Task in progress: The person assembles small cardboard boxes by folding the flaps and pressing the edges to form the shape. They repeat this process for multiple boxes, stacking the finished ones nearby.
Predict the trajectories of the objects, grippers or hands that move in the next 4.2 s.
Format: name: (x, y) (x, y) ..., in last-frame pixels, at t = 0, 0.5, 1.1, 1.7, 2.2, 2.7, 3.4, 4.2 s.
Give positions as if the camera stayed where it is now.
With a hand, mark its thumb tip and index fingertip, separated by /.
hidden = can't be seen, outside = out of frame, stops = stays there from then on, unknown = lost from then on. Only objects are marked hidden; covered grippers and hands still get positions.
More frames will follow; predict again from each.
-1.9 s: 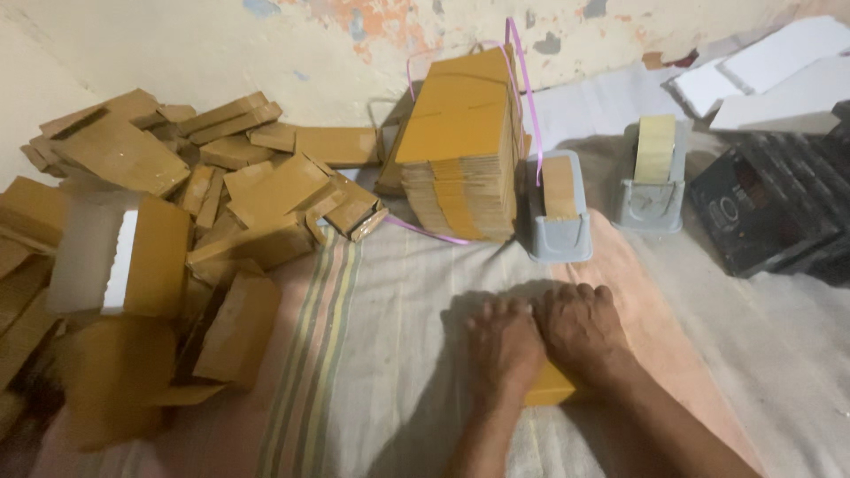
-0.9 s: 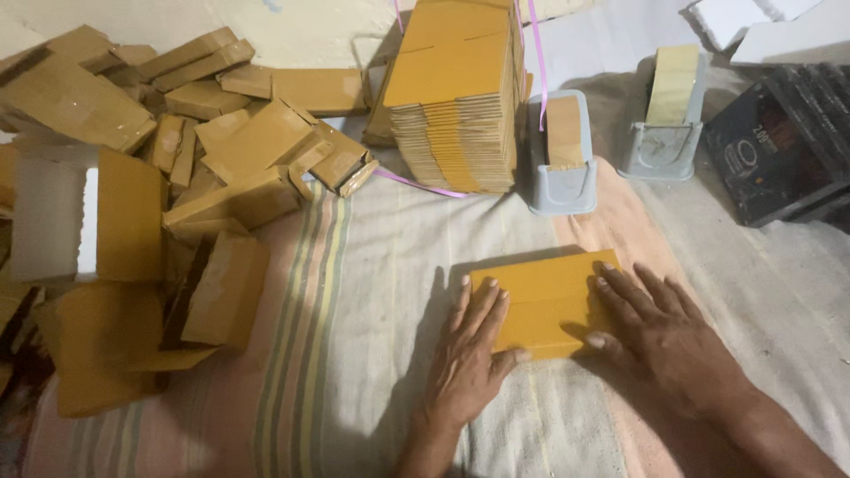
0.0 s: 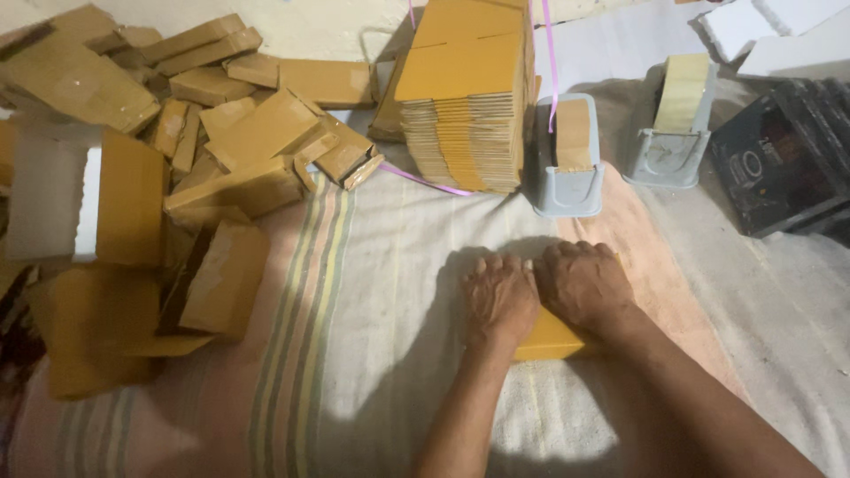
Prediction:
left hand: (527, 262)/(510, 261) (530, 267)/(520, 268) (531, 262)/(516, 269) (528, 261)/(513, 268) (532, 280)/(490, 247) (496, 295)/(463, 272) (514, 299)/(477, 290) (525, 284)/(487, 265)
right hand: (535, 271)/(552, 269) (539, 274)/(552, 269) (546, 278)/(567, 260) (557, 280)/(579, 262) (544, 282)/(577, 232) (584, 294)/(607, 245) (565, 309)/(600, 249) (571, 282)/(598, 255)

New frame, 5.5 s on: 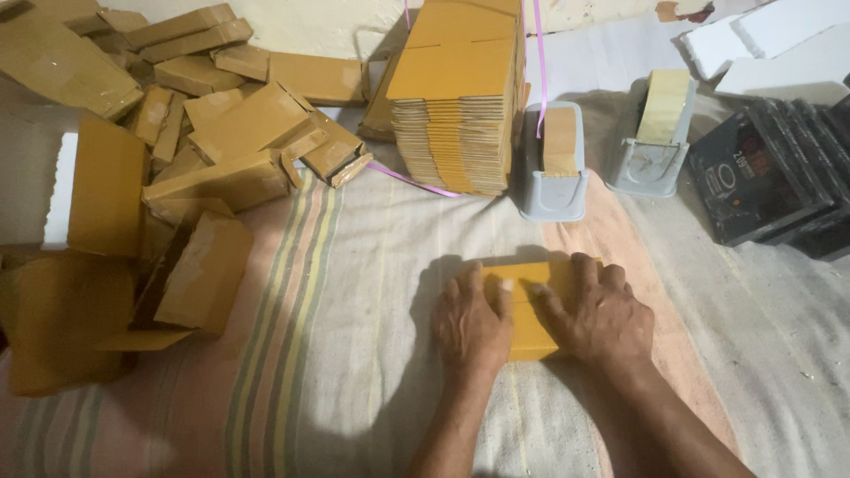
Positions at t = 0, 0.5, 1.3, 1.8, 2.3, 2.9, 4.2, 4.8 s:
small yellow-brown cardboard box: (531, 309) (531, 309) (532, 309) (533, 309) (531, 309) (539, 293) hidden hidden
left hand: (502, 284)/(471, 266) (505, 288)/(471, 269) (495, 279)/(472, 264) (501, 283)/(472, 268) (518, 298)/(509, 261) (498, 366)/(489, 269) (470, 103)/(403, 73) (487, 118)/(415, 73)
right hand: (552, 286)/(581, 263) (550, 279)/(581, 261) (557, 277)/(580, 254) (547, 286)/(582, 265) (533, 300)/(550, 247) (614, 366)/(623, 308) (551, 338)/(565, 298) (547, 337)/(567, 295)

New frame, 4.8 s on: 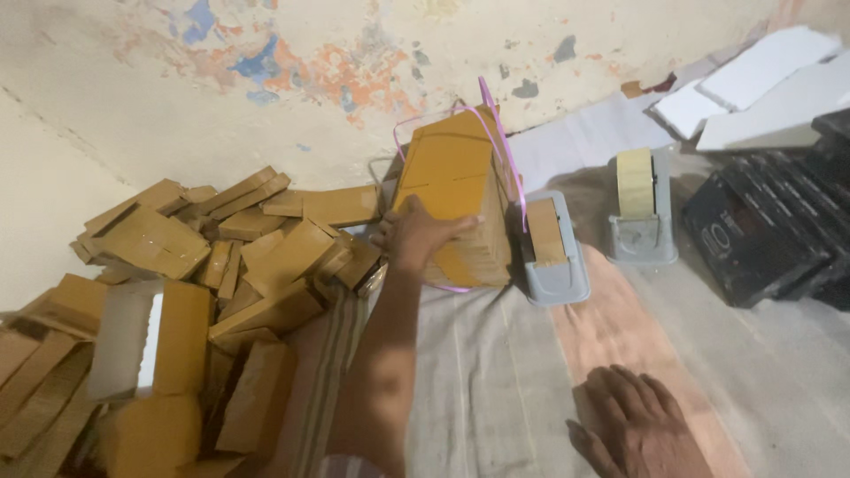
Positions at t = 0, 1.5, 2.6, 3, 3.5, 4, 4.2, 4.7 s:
small yellow-brown cardboard box: (448, 167) (517, 441) (538, 427) (520, 437) (511, 427) (569, 375) (576, 365) (568, 361)
left hand: (476, 224)/(411, 197) (425, 439)/(408, 428) (431, 412)/(397, 409) (431, 424)/(389, 411) (439, 426)/(388, 402) (474, 409)/(476, 380) (487, 375)/(497, 349) (484, 363)/(499, 335)
right hand: (579, 426)/(592, 376) (594, 420)/(611, 395) (652, 389)/(665, 367) (567, 398)/(588, 398) (535, 404)/(510, 385) (579, 288)/(559, 278) (598, 272)/(596, 251) (604, 303)/(608, 261)

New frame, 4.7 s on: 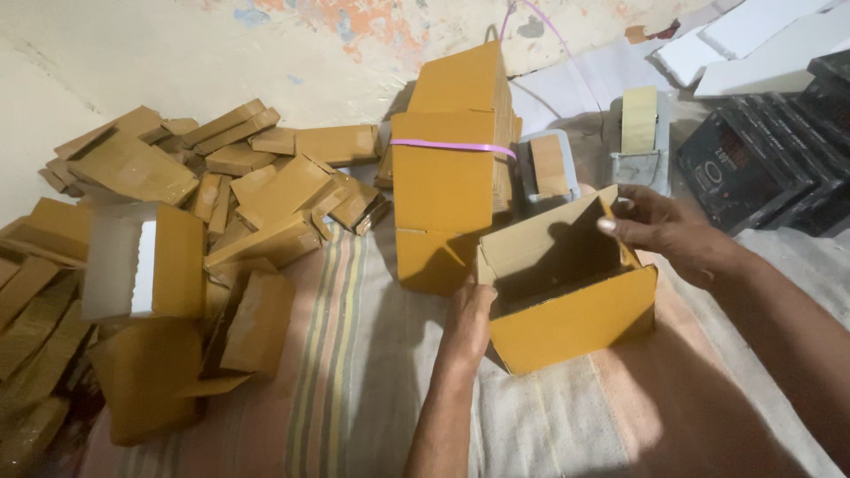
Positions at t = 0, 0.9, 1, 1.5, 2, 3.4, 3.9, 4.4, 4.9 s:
small yellow-brown cardboard box: (566, 285) (565, 290) (566, 294) (571, 308) (567, 304) stops
left hand: (488, 285)/(501, 262) (509, 284)/(475, 265) (510, 279)/(492, 257) (501, 286)/(517, 267) (483, 329)/(496, 271) (548, 292)/(537, 252) (546, 268)/(524, 267) (533, 265)/(504, 263) (525, 267)/(510, 269)
right hand: (605, 229)/(607, 195) (589, 259)/(589, 232) (596, 255)/(593, 232) (631, 258)/(594, 243) (647, 270)/(600, 256) (557, 280)/(559, 235) (556, 271)/(570, 247) (558, 259)/(585, 254) (542, 268)/(568, 250)

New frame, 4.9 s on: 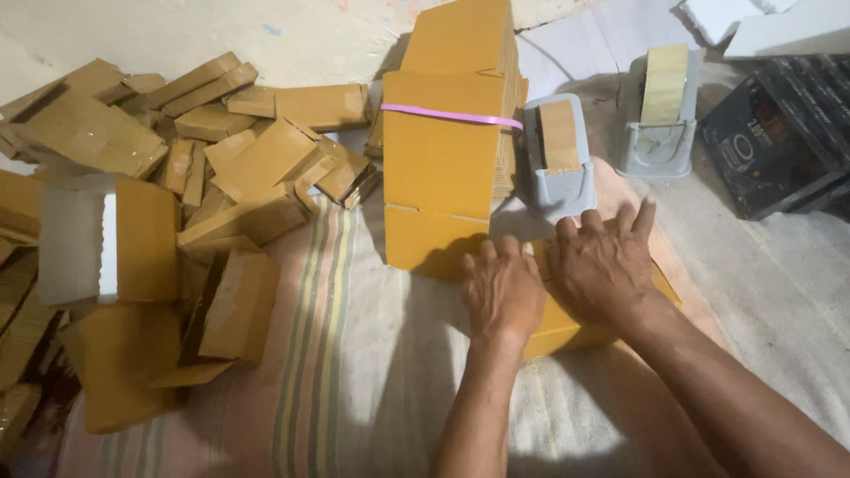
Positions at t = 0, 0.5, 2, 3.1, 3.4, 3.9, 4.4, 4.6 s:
left hand: (528, 252)/(512, 251) (522, 258)/(509, 250) (497, 261)/(497, 246) (636, 281)/(592, 230) (594, 353)/(554, 250) (555, 347)/(515, 259) (563, 339)/(523, 264) (540, 297)/(502, 253)
right hand: (547, 253)/(576, 231) (538, 267)/(540, 222) (579, 267)/(592, 214) (616, 248)/(615, 236) (590, 295)/(578, 241) (625, 314)/(607, 250) (569, 345)/(562, 272) (592, 300)/(595, 233)

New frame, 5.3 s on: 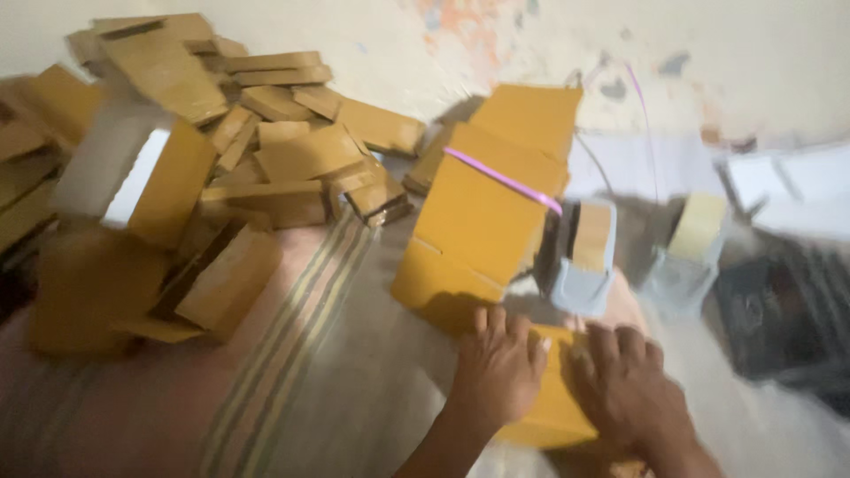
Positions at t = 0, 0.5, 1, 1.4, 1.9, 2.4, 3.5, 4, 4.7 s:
small yellow-brown cardboard box: (560, 385) (548, 331) (562, 380) (563, 385) (565, 385) (554, 386) (555, 386) (549, 385) (545, 384)
left hand: (544, 344)/(522, 333) (552, 324)/(535, 303) (544, 343)/(530, 319) (539, 343)/(529, 321) (537, 344)/(527, 320) (537, 346)/(526, 320) (536, 343)/(522, 316) (546, 346)/(530, 307) (536, 343)/(523, 303)
right hand: (577, 391)/(578, 352) (566, 304)/(573, 280) (588, 357)/(598, 334) (586, 352)/(597, 333) (562, 355)/(597, 337) (579, 359)/(595, 336) (582, 355)/(598, 336) (561, 351)/(583, 317) (546, 356)/(565, 309)

